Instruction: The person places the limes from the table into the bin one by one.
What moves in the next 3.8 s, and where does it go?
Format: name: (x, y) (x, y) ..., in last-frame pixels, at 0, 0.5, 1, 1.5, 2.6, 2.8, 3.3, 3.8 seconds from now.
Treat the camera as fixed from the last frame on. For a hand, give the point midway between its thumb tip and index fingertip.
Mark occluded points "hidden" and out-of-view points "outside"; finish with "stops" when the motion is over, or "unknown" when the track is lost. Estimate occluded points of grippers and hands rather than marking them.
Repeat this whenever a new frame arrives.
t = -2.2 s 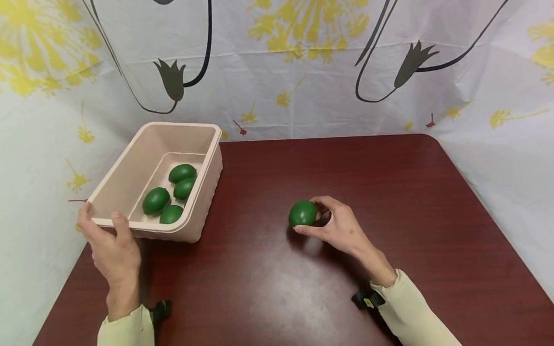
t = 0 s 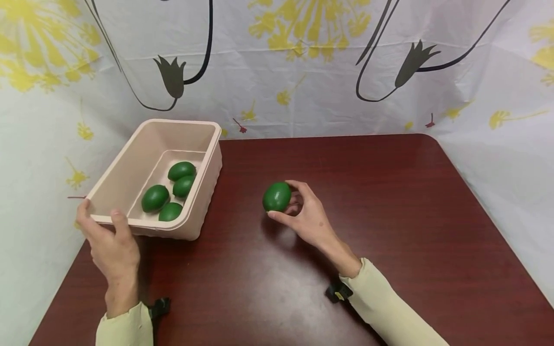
green lime: (277, 197) (270, 199) (262, 196) (254, 196) (240, 192) (238, 192) (232, 191) (223, 191)
right hand: (282, 199) (275, 199) (267, 197) (259, 196) (245, 194) (244, 194) (239, 193) (229, 193)

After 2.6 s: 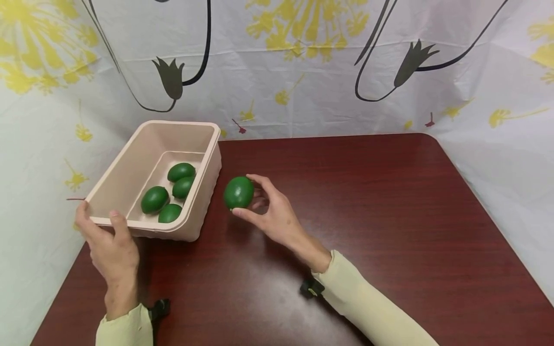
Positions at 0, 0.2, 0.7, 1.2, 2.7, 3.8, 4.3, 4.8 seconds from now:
green lime: (239, 193) (237, 193) (231, 192) (222, 192) (197, 193) (185, 188) (172, 206) (160, 216)
right hand: (244, 195) (243, 195) (238, 194) (228, 194) (203, 195) (194, 193) (194, 192) (216, 191)

